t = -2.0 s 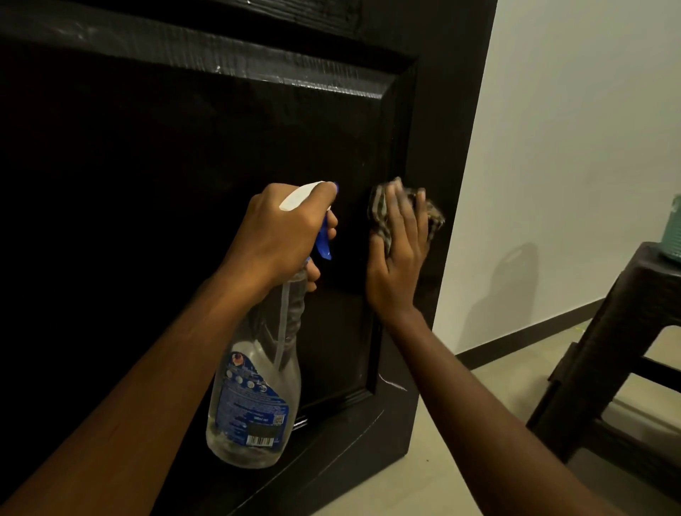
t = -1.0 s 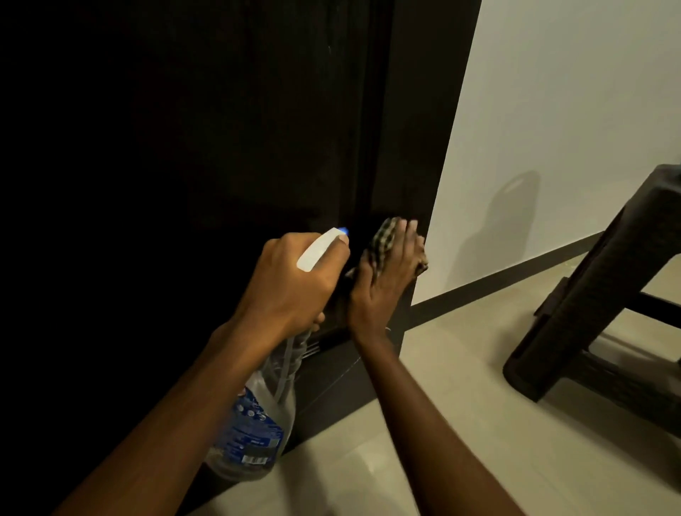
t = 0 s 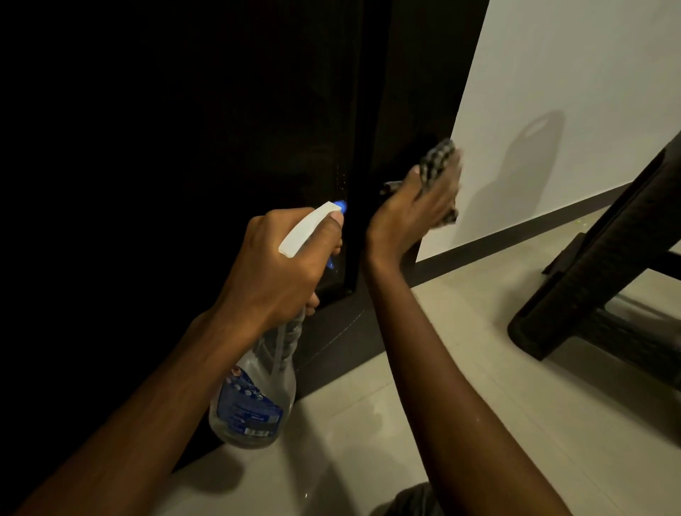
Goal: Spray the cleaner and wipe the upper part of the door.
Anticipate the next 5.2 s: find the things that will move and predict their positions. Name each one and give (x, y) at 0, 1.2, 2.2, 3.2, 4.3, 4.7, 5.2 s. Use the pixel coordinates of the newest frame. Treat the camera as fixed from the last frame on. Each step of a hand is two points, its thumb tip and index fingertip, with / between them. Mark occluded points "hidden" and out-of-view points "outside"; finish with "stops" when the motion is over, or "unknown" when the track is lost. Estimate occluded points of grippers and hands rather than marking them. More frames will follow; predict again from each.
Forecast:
clear spray bottle with blue label: (270, 360) (230, 393) (256, 434) (209, 496) outside outside outside
checkered cloth: (432, 176) (375, 199) (364, 322) (357, 307) (320, 365) (337, 365) (323, 357)
left hand: (335, 210)/(335, 242) (299, 233)/(302, 262) (316, 312)/(313, 339) (277, 352)/(276, 374) (198, 370)/(216, 388) (183, 390)/(201, 406) (172, 402)/(186, 427)
right hand: (416, 172)/(451, 160) (339, 221)/(380, 172) (347, 325)/(377, 311) (335, 309)/(372, 292) (315, 355)/(344, 357) (333, 362)/(356, 361) unknown

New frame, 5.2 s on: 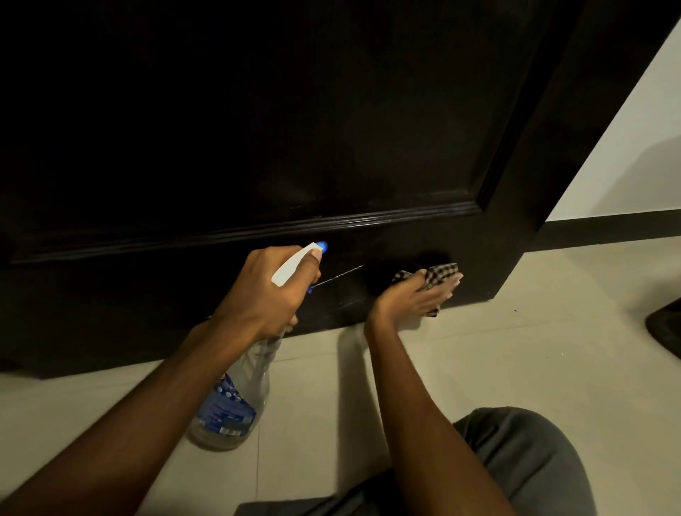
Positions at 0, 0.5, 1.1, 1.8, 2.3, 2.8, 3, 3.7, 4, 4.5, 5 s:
clear spray bottle with blue label: (249, 372) (207, 408) (169, 383) (56, 387) (40, 391) (70, 402) (91, 406) (161, 376) (179, 374) (159, 373) (107, 381)
checkered cloth: (427, 278) (417, 258) (406, 267) (277, 255) (238, 325) (289, 320) (306, 289) (392, 302) (409, 299) (338, 235) (290, 237)
left hand: (313, 247)/(315, 276) (294, 277)/(290, 311) (204, 258)/(231, 277) (72, 240)/(118, 261) (40, 254)/(89, 273) (93, 270)/(134, 284) (127, 272)/(160, 285) (192, 252)/(220, 268) (213, 252)/(237, 268) (189, 233)/(218, 260) (146, 217)/(184, 250)

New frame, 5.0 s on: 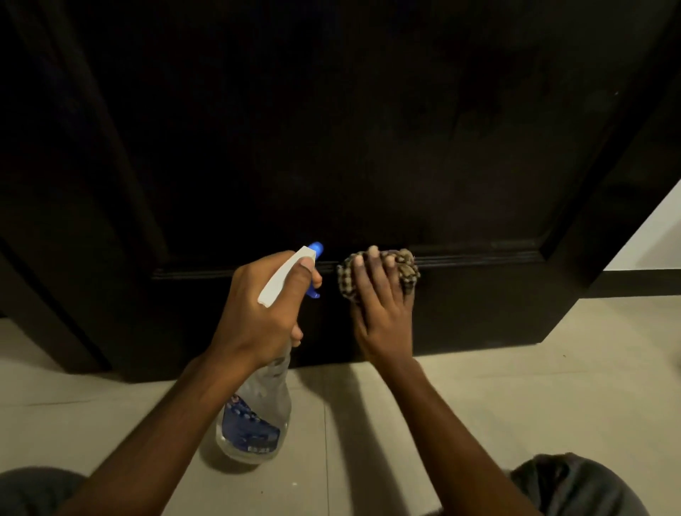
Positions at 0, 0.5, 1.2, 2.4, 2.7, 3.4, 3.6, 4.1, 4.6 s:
clear spray bottle with blue label: (264, 385) (262, 379) (350, 352) (188, 161) (173, 131) (155, 72) (204, 103) (244, 173) (358, 275)
checkered cloth: (379, 272) (372, 268) (536, 256) outside outside outside outside outside (646, 207)
left hand: (304, 253)/(318, 280) (302, 233)/(318, 263) (402, 209)/(408, 243) outside outside outside outside outside outside/(460, 66)
right hand: (356, 297)/(361, 253) (354, 293)/(359, 249) (523, 252)/(561, 248) outside outside outside (368, 34)/outside outside (662, 192)/outside

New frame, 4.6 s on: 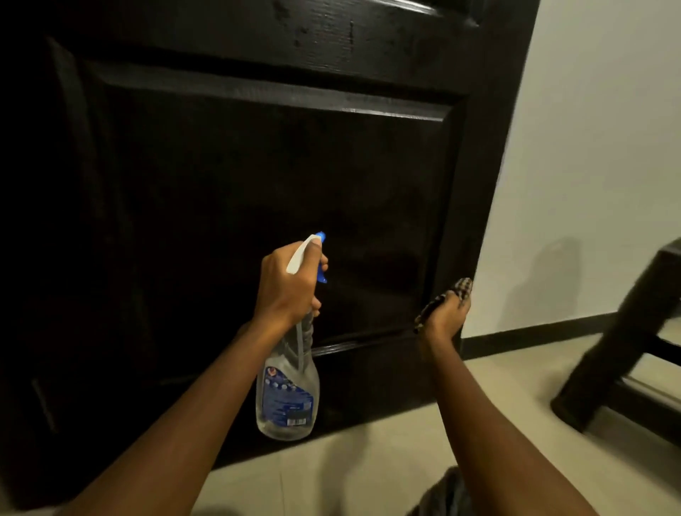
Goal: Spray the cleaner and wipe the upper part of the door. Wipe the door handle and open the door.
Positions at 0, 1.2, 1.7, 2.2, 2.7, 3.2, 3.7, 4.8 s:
clear spray bottle with blue label: (292, 356) (466, 313) (543, 29) outside outside outside outside outside
checkered cloth: (447, 300) (517, 308) (599, 86) outside outside outside outside outside
left hand: (314, 236)/(324, 266) (499, 261)/(495, 269) outside/(566, 31) outside outside outside outside outside
right hand: (448, 293)/(462, 284) (522, 297)/(516, 302) (618, 74)/(600, 80) outside outside outside outside outside

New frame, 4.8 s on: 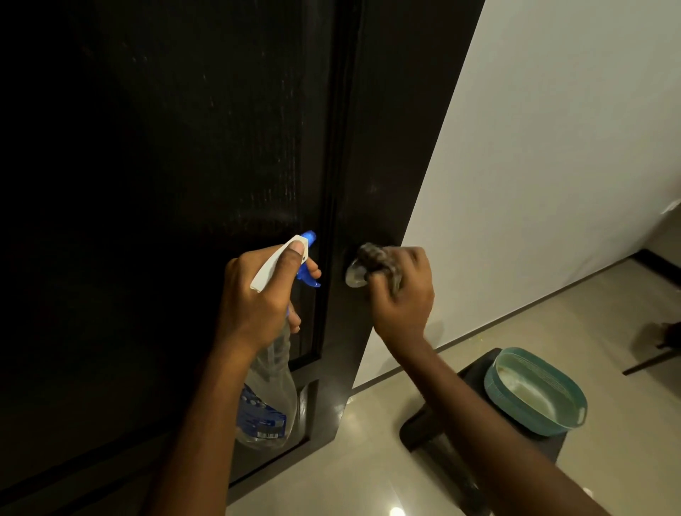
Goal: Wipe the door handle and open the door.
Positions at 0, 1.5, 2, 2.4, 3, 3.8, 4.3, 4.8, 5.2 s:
clear spray bottle with blue label: (268, 372) (255, 378) (237, 373) (243, 372) (251, 364) (257, 362) (251, 365) (245, 369) (244, 366)
checkered cloth: (379, 264) (384, 244) (378, 209) (399, 249) (369, 309) (399, 270) (379, 264) (370, 298) (380, 272)
left hand: (295, 243)/(315, 270) (280, 233)/(305, 267) (257, 224)/(287, 255) (258, 220)/(289, 254) (275, 220)/(301, 253) (277, 217)/(304, 248) (271, 219)/(299, 251) (271, 222)/(297, 256) (278, 220)/(301, 257)
right hand: (372, 264)/(376, 253) (383, 250)/(392, 227) (372, 227)/(389, 193) (401, 261)/(397, 244) (389, 281)/(365, 272) (414, 257)/(391, 254) (341, 288)/(352, 271) (379, 289)/(349, 270) (351, 283)/(365, 261)

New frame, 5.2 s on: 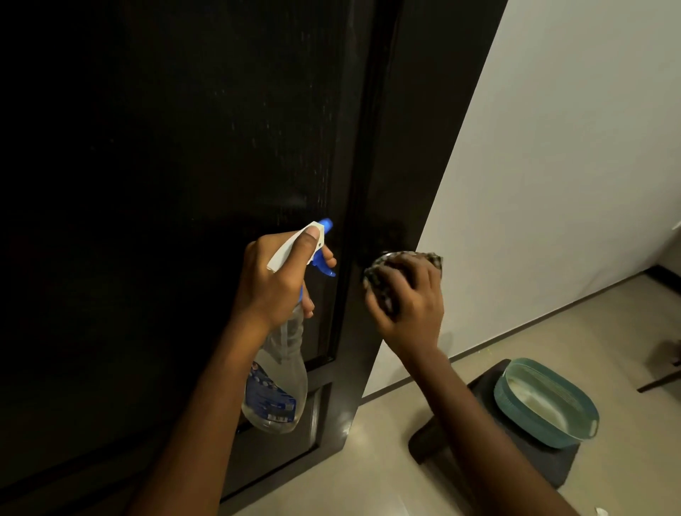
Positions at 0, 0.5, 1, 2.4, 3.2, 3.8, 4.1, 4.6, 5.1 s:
clear spray bottle with blue label: (279, 353) (292, 350) (292, 350) (290, 351) (323, 361) (410, 462) outside hidden hidden
checkered cloth: (396, 277) (404, 287) (404, 281) (416, 317) (432, 253) (434, 262) (478, 324) outside outside
dark panelled door with silver knob: (208, 207) (208, 207) (208, 207) (208, 207) (208, 207) (206, 262) (254, 336) hidden hidden
left hand: (311, 226)/(329, 259) (312, 226)/(333, 255) (315, 224)/(334, 251) (314, 224)/(332, 252) (329, 235)/(345, 263) (368, 307)/(381, 321) (422, 408)/(422, 406) unknown
right hand: (369, 286)/(382, 267) (413, 258)/(401, 261) (419, 257)/(405, 265) (439, 300)/(429, 295) (445, 229)/(442, 229) (434, 223)/(425, 238) (484, 278)/(457, 287) (610, 485)/(570, 511) outside

